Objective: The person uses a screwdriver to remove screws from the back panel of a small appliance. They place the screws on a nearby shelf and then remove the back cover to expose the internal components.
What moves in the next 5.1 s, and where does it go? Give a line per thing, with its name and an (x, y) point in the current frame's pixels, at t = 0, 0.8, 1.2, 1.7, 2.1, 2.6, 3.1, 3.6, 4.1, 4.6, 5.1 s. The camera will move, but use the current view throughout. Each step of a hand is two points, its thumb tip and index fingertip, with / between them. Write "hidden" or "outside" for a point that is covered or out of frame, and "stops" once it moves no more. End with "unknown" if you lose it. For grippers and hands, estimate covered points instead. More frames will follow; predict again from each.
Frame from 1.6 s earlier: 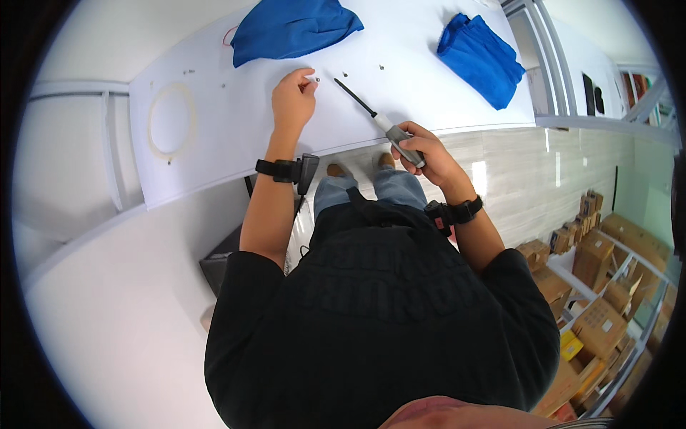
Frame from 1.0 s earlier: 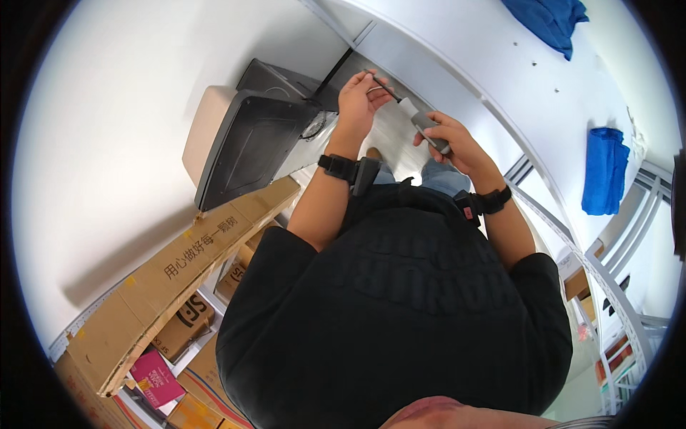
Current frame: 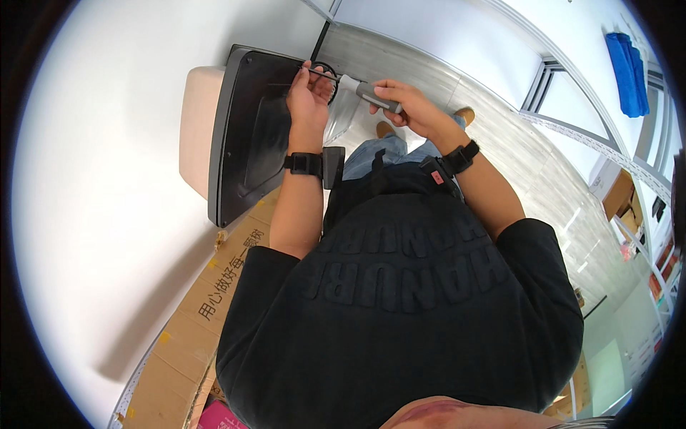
left hand: (302, 70)/(308, 63) (299, 69)/(307, 61) (300, 69)/(307, 61) (307, 65)/(309, 64) (314, 63)/(310, 62) (315, 61)/(315, 63) (316, 64)/(313, 61) (316, 61)/(315, 61) stops
right hand: (379, 89)/(371, 91) (378, 87)/(369, 91) (376, 88)/(368, 89) (370, 94)/(367, 88) (367, 100)/(368, 81) (372, 97)/(370, 83) (371, 91)/(366, 91) (370, 97)/(372, 76) (371, 93)/(370, 80) (373, 92)/(367, 89) (370, 99)/(371, 78)

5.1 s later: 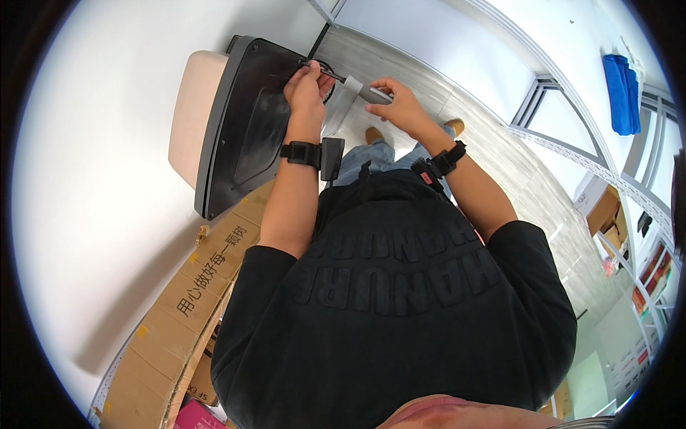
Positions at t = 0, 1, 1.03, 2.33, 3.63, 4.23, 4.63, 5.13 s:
gray-handled screwdriver: (358, 87) (358, 92) (359, 92) (570, 108) (438, 95) (304, 189) (294, 197) (288, 197)
small metal screw: hidden (299, 63) (300, 63) hidden (573, 37) hidden hidden hidden
left hand: (315, 61)/(315, 65) (315, 62)/(314, 64) (315, 62)/(315, 63) (547, 25)/(543, 26) (363, 77)/(370, 73) (263, 174)/(265, 166) (254, 174)/(259, 166) (251, 171)/(259, 166)
right hand: (368, 104)/(370, 84) (371, 108)/(369, 93) (371, 108)/(369, 94) (577, 123)/(569, 118) (457, 95)/(453, 101) (319, 188)/(316, 186) (308, 200)/(304, 195) (303, 200)/(300, 196)

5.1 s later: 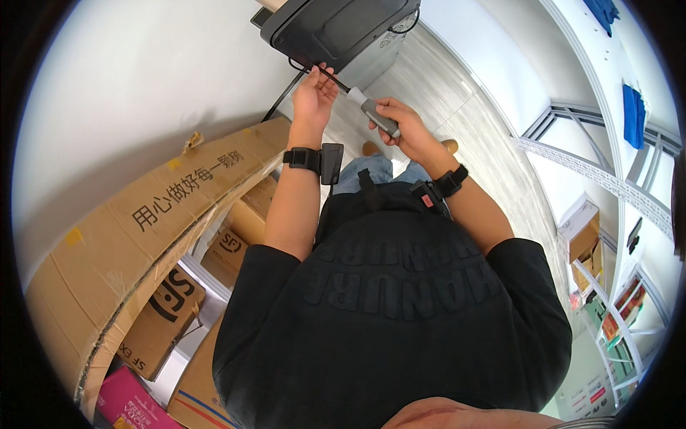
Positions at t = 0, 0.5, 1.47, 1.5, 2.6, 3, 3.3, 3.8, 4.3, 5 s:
gray-handled screwdriver: (360, 100) (358, 99) (354, 102) (354, 103) (356, 103) (361, 104) (385, 109) (506, 113) (569, 106) (585, 76)
small metal screw: hidden hidden hidden hidden hidden (311, 67) (335, 71) (480, 55) hidden hidden
left hand: (313, 68)/(324, 66) (313, 68)/(322, 66) (325, 68)/(324, 66) (325, 68)/(324, 67) (323, 67)/(322, 66) (324, 72)/(321, 66) (331, 71)/(338, 66) (476, 50)/(479, 53) (563, 33)/(561, 34) (572, 16)/(573, 17)
right hand: (382, 106)/(372, 105) (375, 107)/(369, 103) (363, 117)/(362, 106) (362, 118)/(363, 105) (359, 125)/(363, 107) (367, 125)/(368, 109) (393, 129)/(391, 114) (508, 134)/(506, 124) (566, 124)/(565, 116) (584, 86)/(582, 83)

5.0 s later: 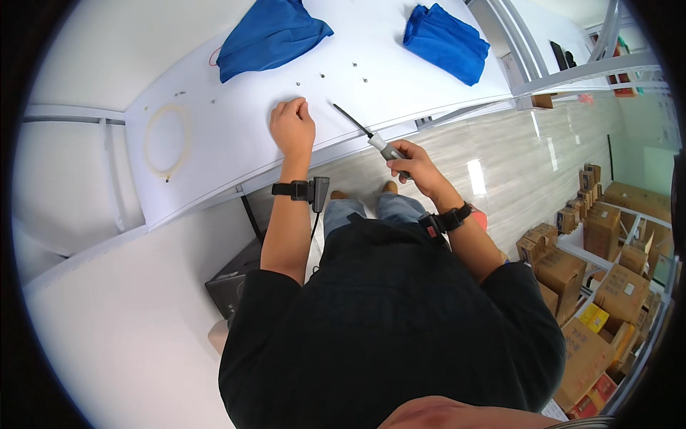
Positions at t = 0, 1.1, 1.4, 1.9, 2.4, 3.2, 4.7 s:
gray-handled screwdriver: (381, 145) (356, 294) (356, 319) (349, 323) stops
left hand: (304, 104)/(304, 102) (326, 305)/(324, 298) (326, 326)/(323, 319) (320, 326)/(318, 322) stops
right hand: (390, 164)/(387, 153) (367, 293)/(362, 288) (364, 319)/(361, 310) (358, 322)/(355, 316) (354, 323)/(352, 317) (356, 320)/(353, 317) (360, 322)/(353, 311)

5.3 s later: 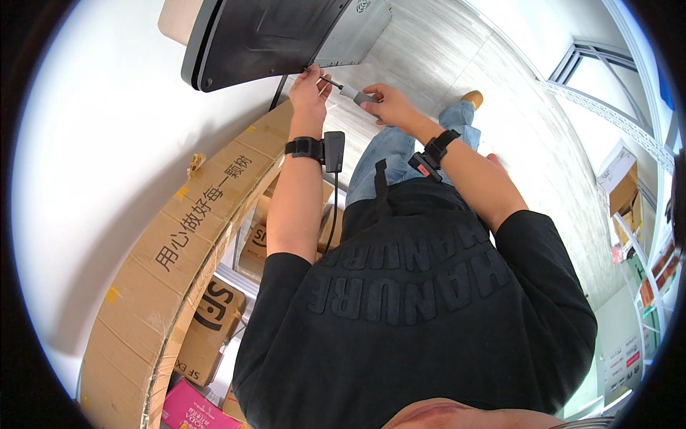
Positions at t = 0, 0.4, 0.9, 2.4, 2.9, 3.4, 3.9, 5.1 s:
gray-handled screwdriver: (352, 93) (351, 94) (352, 93) (582, 53) (599, 25) (600, 21) (599, 25) (418, 33)
black plastic back cover: (269, 36) (269, 36) (269, 36) (269, 36) (269, 36) (269, 36) (269, 36) (350, 63)
left hand: (315, 67)/(316, 68) (314, 67)/(314, 68) (313, 70)/(314, 67) outside unknown
right hand: (362, 103)/(364, 93) (361, 103)/(360, 99) (363, 107)/(363, 96) (593, 68)/(580, 60) (608, 40)/(598, 33) (609, 35)/(599, 31) (609, 39)/(599, 35) (426, 63)/(420, 43)

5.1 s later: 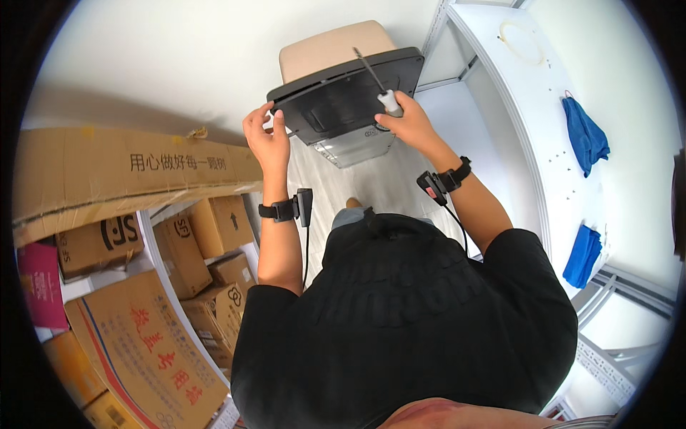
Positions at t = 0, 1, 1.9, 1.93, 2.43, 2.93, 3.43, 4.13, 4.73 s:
gray-handled screwdriver: (388, 101) (361, 95) (425, 89) (425, 91) (436, 94) (548, 93) (596, 119) (575, 117) (564, 117)
black plastic back cover: (345, 103) (328, 131) (355, 128) (355, 128) (368, 127) (426, 107) (467, 50) (496, 73) (493, 66)
left hand: (280, 110)/(273, 103) (267, 140)/(265, 140) (272, 139)/(268, 137) (273, 140)/(269, 137) (269, 139)/(266, 134) (352, 132)/(359, 118) (447, 73)/(452, 77) (474, 56)/(477, 66) (475, 55)/(474, 59)
right hand: (378, 117)/(385, 108) (363, 107)/(363, 88) (411, 98)/(417, 95) (410, 100)/(416, 97) (420, 100)/(424, 95) (534, 86)/(537, 89) (586, 114)/(585, 108) (566, 115)/(568, 112) (556, 115)/(556, 116)

